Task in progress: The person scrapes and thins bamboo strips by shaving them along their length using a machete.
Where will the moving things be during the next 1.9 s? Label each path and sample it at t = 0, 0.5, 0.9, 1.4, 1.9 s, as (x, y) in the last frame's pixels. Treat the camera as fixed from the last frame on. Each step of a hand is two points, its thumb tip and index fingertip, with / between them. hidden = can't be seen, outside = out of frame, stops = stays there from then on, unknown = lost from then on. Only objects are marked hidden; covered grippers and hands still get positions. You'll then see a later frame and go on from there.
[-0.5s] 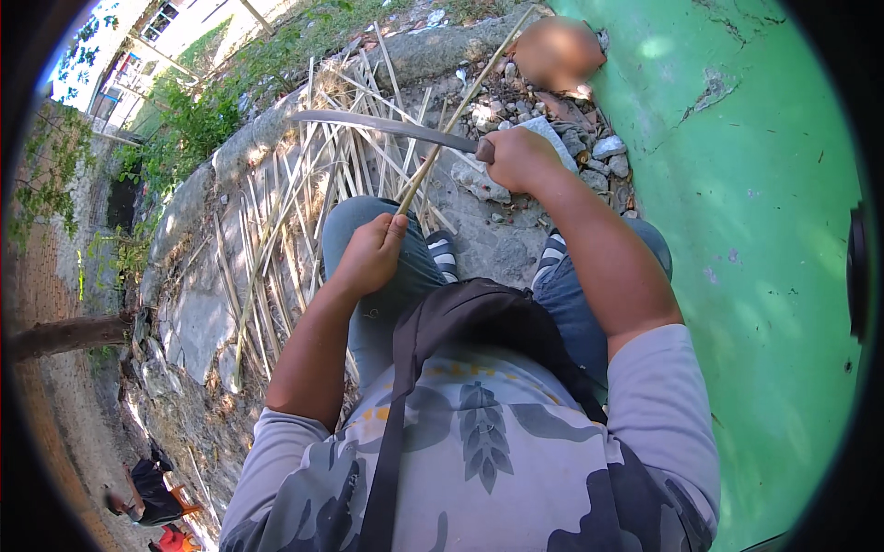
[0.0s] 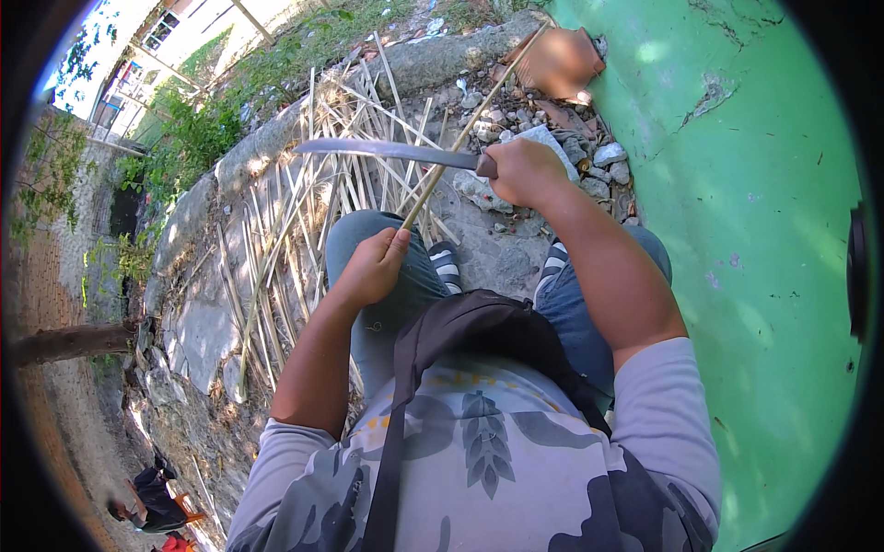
machete with a long curved blade: (412, 152) (417, 132) (423, 122) (444, 95) (419, 111)
long thin bamboo strip: (470, 124) (465, 116) (460, 115) (461, 131) (447, 148)
left hand: (407, 231)/(401, 254) (401, 231)/(401, 255) (399, 229)/(400, 254) (391, 244)/(390, 269) (359, 283)/(357, 307)
right hand: (500, 176)/(492, 170) (497, 170)/(496, 164) (502, 165)/(504, 158) (520, 150)/(517, 142) (513, 150)/(510, 144)

